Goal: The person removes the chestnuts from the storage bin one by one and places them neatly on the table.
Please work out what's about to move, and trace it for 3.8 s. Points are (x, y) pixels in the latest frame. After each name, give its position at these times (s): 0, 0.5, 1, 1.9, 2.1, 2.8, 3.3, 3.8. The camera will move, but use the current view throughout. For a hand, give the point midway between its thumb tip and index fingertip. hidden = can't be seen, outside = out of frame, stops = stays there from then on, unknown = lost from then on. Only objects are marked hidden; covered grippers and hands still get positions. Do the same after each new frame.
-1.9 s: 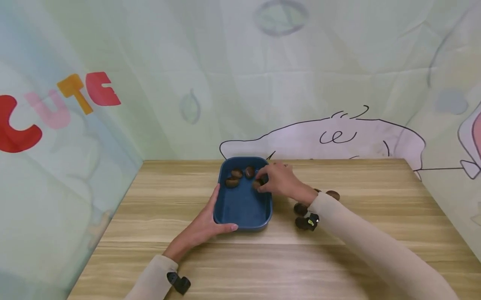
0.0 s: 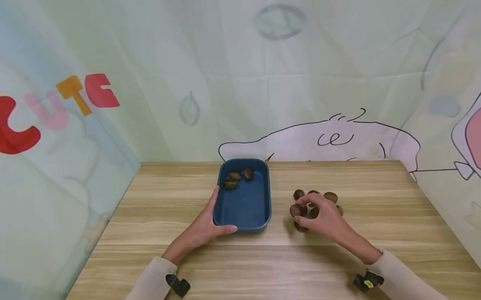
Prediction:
brown chestnut: (296, 211) (308, 216) (313, 219) (317, 223) (318, 224) stops
right hand: (286, 210) (299, 214) (303, 218) (307, 222) (308, 223) (309, 222) (305, 210) (294, 196)

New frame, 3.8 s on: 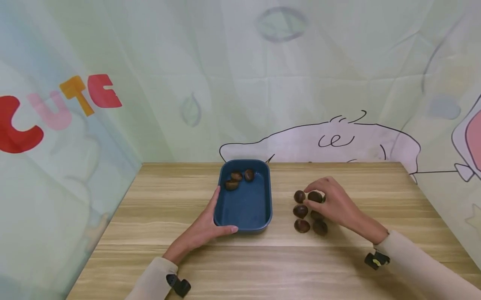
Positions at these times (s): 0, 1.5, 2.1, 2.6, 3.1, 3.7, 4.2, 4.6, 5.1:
right hand: (295, 197) (263, 189) (255, 190) (249, 191) (240, 187) (230, 184) (223, 185) (223, 187) (221, 189)

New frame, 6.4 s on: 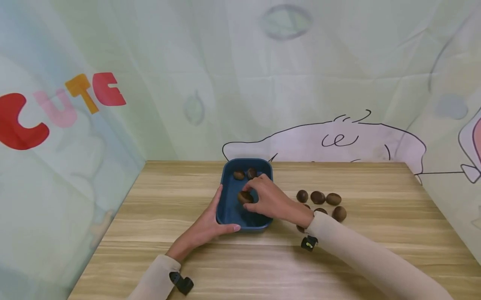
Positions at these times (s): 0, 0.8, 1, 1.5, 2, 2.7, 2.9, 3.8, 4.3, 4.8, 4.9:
brown chestnut: (245, 197) (271, 197) (278, 195) (296, 195) (307, 200) (324, 213) (331, 217) (341, 227) stops
right hand: (234, 198) (260, 196) (267, 195) (284, 195) (300, 201) (314, 213) (320, 217) (328, 227) stops

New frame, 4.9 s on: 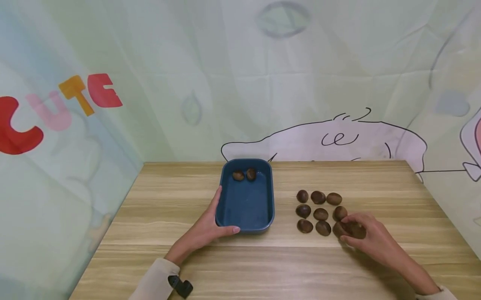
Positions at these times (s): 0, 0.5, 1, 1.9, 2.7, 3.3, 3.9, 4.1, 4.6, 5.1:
right hand: (330, 229) (331, 228) (335, 216) (308, 197) (281, 189) (265, 188) (253, 183) (249, 182) (241, 179) (234, 178)

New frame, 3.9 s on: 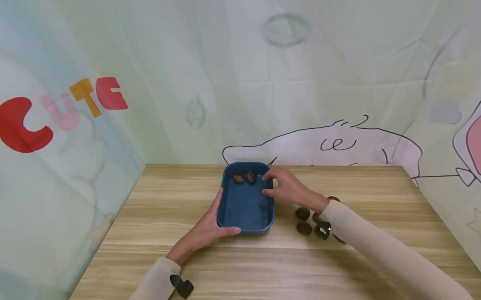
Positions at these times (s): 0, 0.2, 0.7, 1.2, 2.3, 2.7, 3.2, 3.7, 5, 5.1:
brown chestnut: (239, 178) (239, 178) (239, 178) (239, 178) (234, 188) (238, 192) (248, 196) (259, 197) (299, 182) (301, 182)
right hand: (254, 185) (250, 184) (242, 181) (235, 180) (224, 189) (228, 192) (238, 196) (248, 197) (288, 182) (290, 182)

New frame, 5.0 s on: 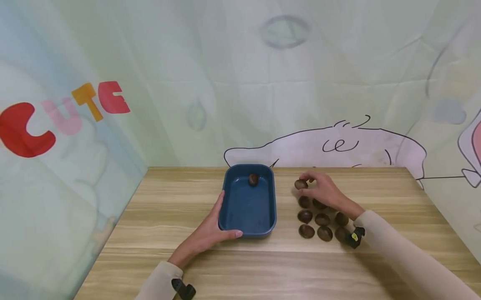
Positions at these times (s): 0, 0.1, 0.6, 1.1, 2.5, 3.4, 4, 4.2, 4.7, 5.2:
brown chestnut: (301, 184) (303, 183) (308, 187) stops
brown chestnut: (253, 179) (253, 179) (253, 179) (253, 179) (253, 179) (253, 179) (253, 179) (253, 179) (255, 181) (252, 189)
right hand: (289, 184) (291, 184) (296, 187) (297, 189) (282, 178) (260, 181) (248, 182) (246, 183) (244, 184) (241, 191)

